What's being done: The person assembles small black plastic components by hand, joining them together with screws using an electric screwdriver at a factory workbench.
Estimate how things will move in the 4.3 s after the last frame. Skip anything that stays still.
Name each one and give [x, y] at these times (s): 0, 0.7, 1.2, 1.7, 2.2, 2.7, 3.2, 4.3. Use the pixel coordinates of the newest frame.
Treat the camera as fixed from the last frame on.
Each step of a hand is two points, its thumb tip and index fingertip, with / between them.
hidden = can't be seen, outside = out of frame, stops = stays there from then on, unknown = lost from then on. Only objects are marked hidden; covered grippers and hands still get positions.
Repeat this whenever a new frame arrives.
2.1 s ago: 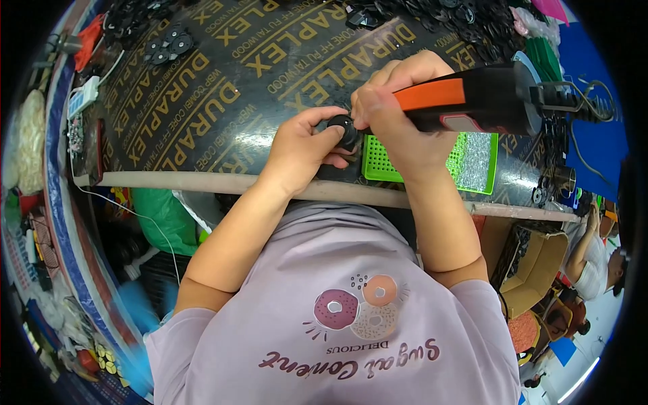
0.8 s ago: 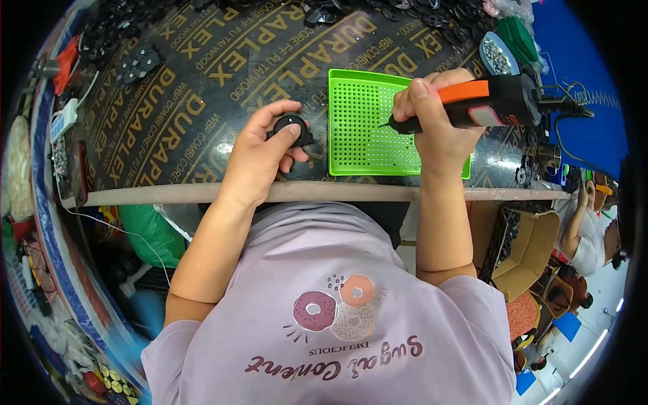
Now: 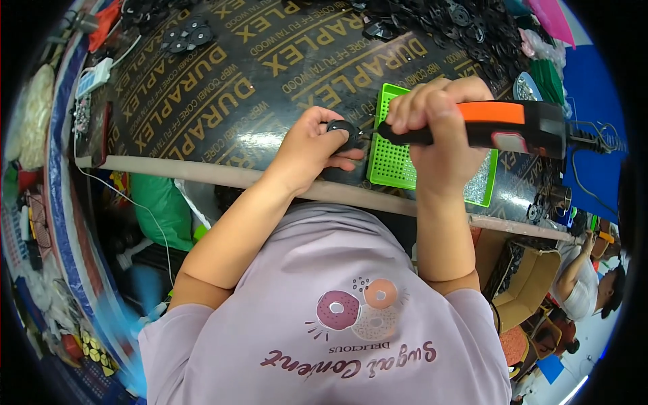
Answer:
black and orange electric screwdriver: [476, 125] [451, 136] [486, 137] [466, 49] [510, 116] [504, 145] [497, 141] [467, 134]
round black plastic component: [343, 135] [342, 136] [337, 136] [232, 216] hidden hidden hidden hidden
round black plastic component: [177, 46] [177, 46] [177, 46] [177, 46] [177, 46] [167, 65] [340, 143] [346, 139]
left hand: [347, 132]/[343, 122] [348, 130]/[342, 122] [342, 133]/[338, 125] [236, 231]/[237, 214] [168, 51]/[162, 62] [172, 55]/[162, 56] [346, 140]/[346, 126] [354, 137]/[354, 123]
right hand: [421, 96]/[446, 96] [369, 117]/[402, 111] [421, 100]/[450, 97] [419, 29]/[430, 38] [488, 84]/[493, 91] [456, 118]/[474, 125] [448, 112]/[466, 118] [422, 102]/[423, 106]

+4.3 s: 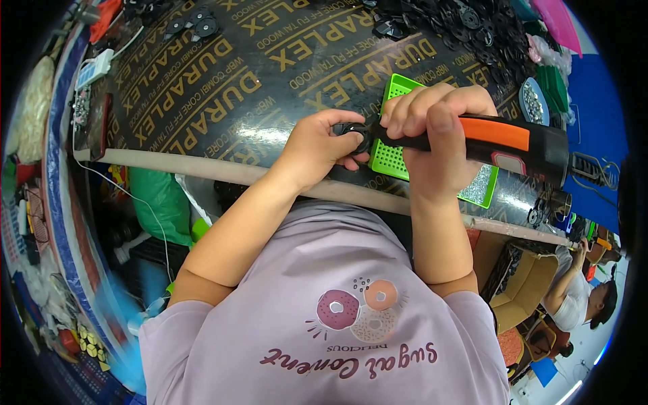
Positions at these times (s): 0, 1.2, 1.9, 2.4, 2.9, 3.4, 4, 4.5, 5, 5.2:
black and orange electric screwdriver: [481, 142] [497, 193] [506, 149] [516, 156] [470, 115] [452, 119] [509, 165] [508, 159] [497, 157] [496, 157]
round black plastic component: [353, 138] [357, 133] [353, 133] [351, 129] [352, 129] [351, 128] [347, 129] [349, 130] [344, 123] [344, 123]
left hand: [361, 136]/[361, 122] [364, 136]/[365, 124] [355, 131]/[350, 114] [354, 131]/[356, 107] [355, 131]/[359, 108] [357, 131]/[360, 111] [352, 132]/[352, 111] [350, 127]/[344, 109] [349, 120]/[353, 107] [348, 120]/[353, 107]
right hand: [439, 107]/[439, 111] [419, 164]/[463, 142] [459, 117]/[479, 125] [484, 120]/[497, 126] [401, 84]/[433, 86] [364, 97]/[400, 93] [454, 133]/[477, 124] [465, 124]/[485, 131] [446, 130]/[467, 133] [443, 129]/[465, 132]

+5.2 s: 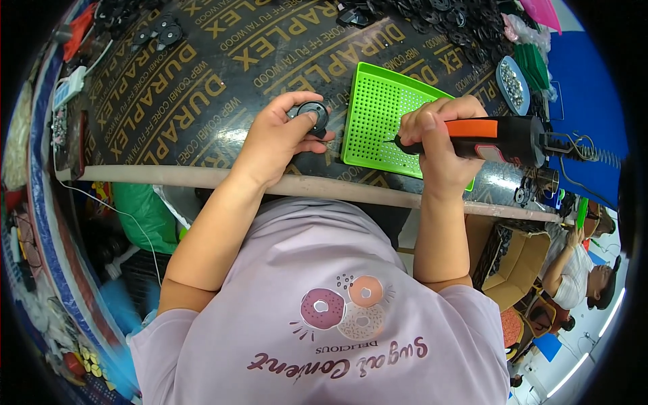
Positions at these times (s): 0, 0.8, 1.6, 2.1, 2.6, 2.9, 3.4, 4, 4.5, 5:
black and orange electric screwdriver: [472, 138] [434, 80] [417, 98] [468, 125] [488, 142] [497, 148] [486, 136] [479, 137] stops
round black plastic component: [311, 117] [317, 117] [315, 119] [218, 223] hidden hidden hidden hidden hidden hidden
round black plastic component: [143, 35] [143, 35] [143, 35] [143, 35] [143, 35] [135, 42] [287, 138] [323, 137] stops
left hand: [315, 113]/[320, 99] [320, 118]/[326, 102] [318, 118]/[324, 102] [222, 231]/[232, 218] [141, 43]/[137, 47] [130, 42]/[124, 46] [288, 133]/[285, 120] [326, 135]/[324, 122] stops
right hand: [413, 113]/[437, 114] [360, 55]/[388, 56] [327, 85]/[361, 78] [472, 122]/[449, 103] [480, 127]/[467, 116] [462, 117]/[477, 119] [435, 108]/[454, 113] [427, 107]/[449, 112] stops

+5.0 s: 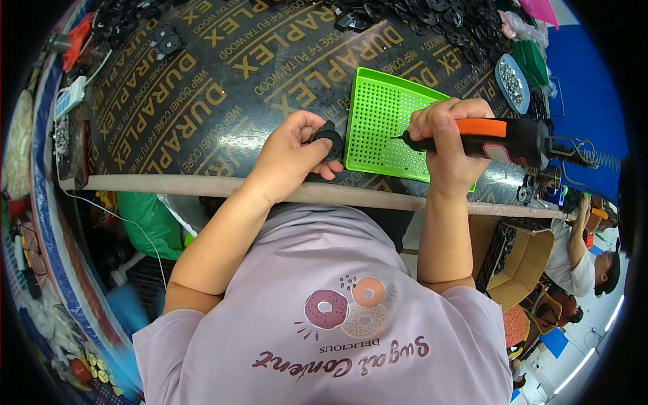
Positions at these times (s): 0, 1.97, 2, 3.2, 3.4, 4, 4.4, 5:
black and orange electric screwdriver: [478, 138] [430, 137] [429, 138] [477, 137] [499, 145] [433, 102] [423, 102] [475, 136]
round black plastic component: [325, 143] [327, 143] [327, 142] [319, 135] [321, 136] [321, 135] [323, 138] [310, 131]
left hand: [328, 143]/[326, 129] [333, 142]/[330, 130] [333, 142]/[330, 130] [320, 131]/[322, 113] [321, 132]/[327, 117] [326, 131]/[332, 120] [327, 135]/[333, 123] [316, 131]/[318, 110]
right hand: [428, 113]/[450, 116] [351, 122]/[375, 111] [350, 123]/[374, 112] [424, 110]/[445, 112] [465, 114]/[477, 115] [352, 83]/[384, 79] [336, 102]/[369, 88] [421, 117]/[441, 116]

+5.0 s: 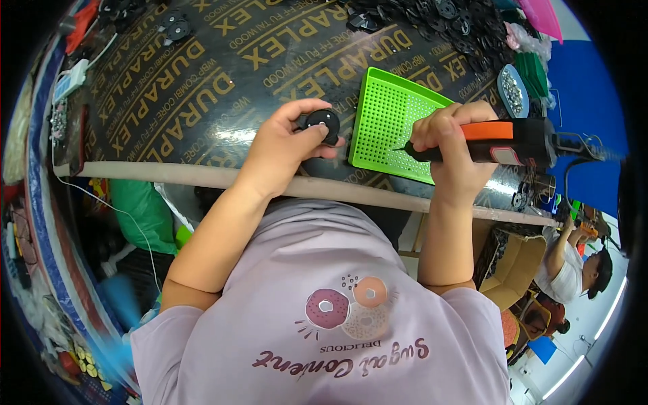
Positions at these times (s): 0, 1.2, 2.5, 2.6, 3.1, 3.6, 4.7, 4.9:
black and orange electric screwdriver: [482, 142] [481, 147] [432, 122] [446, 145] [488, 142] [508, 150] [488, 148] [498, 152]
round black plastic component: [178, 30] [178, 30] [178, 30] [178, 30] [178, 30] [166, 36] [331, 136] [329, 136]
left hand: [324, 127]/[327, 106] [327, 126]/[334, 116] [327, 124]/[331, 115] [325, 130]/[330, 120] [213, 219]/[217, 207] [177, 32]/[159, 43] [336, 133]/[338, 119] [336, 132]/[339, 121]
right hand: [432, 120]/[450, 121] [441, 115]/[458, 115] [351, 102]/[378, 100] [366, 147]/[399, 116] [460, 126]/[466, 118] [474, 124]/[489, 126] [441, 118]/[462, 123] [459, 123]/[478, 126]

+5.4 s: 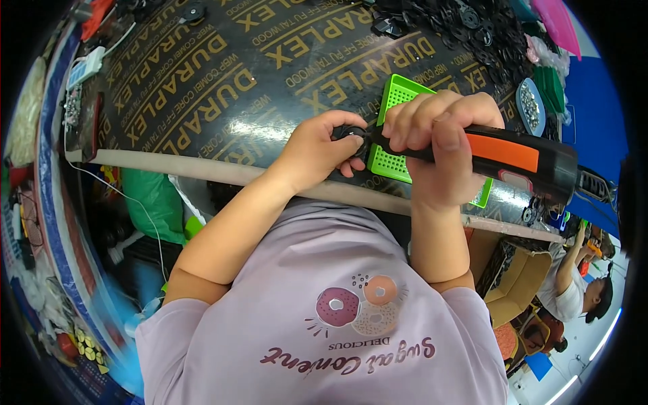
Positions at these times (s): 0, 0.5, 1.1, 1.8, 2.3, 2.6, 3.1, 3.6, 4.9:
black and orange electric screwdriver: [484, 155] [466, 158] [461, 173] [455, 171] [518, 193] [503, 163] [500, 164] [489, 151] [496, 196]
round black plastic component: [351, 141] [349, 140] [351, 137] [355, 139] [343, 121] [347, 134] [351, 140] [351, 138] [347, 137]
left hand: [361, 140]/[365, 126] [360, 141]/[363, 129] [360, 140]/[364, 128] [360, 142]/[366, 130] [350, 126]/[355, 110] [350, 138]/[352, 119] [356, 142]/[360, 120] [355, 136]/[362, 113] [353, 134]/[360, 111]
right hand: [418, 120]/[451, 120] [375, 129]/[419, 118] [365, 146]/[411, 133] [361, 139]/[406, 132] [501, 165]/[499, 148] [459, 130]/[479, 140] [454, 131]/[475, 138] [427, 110]/[459, 114] [412, 173]/[457, 152]

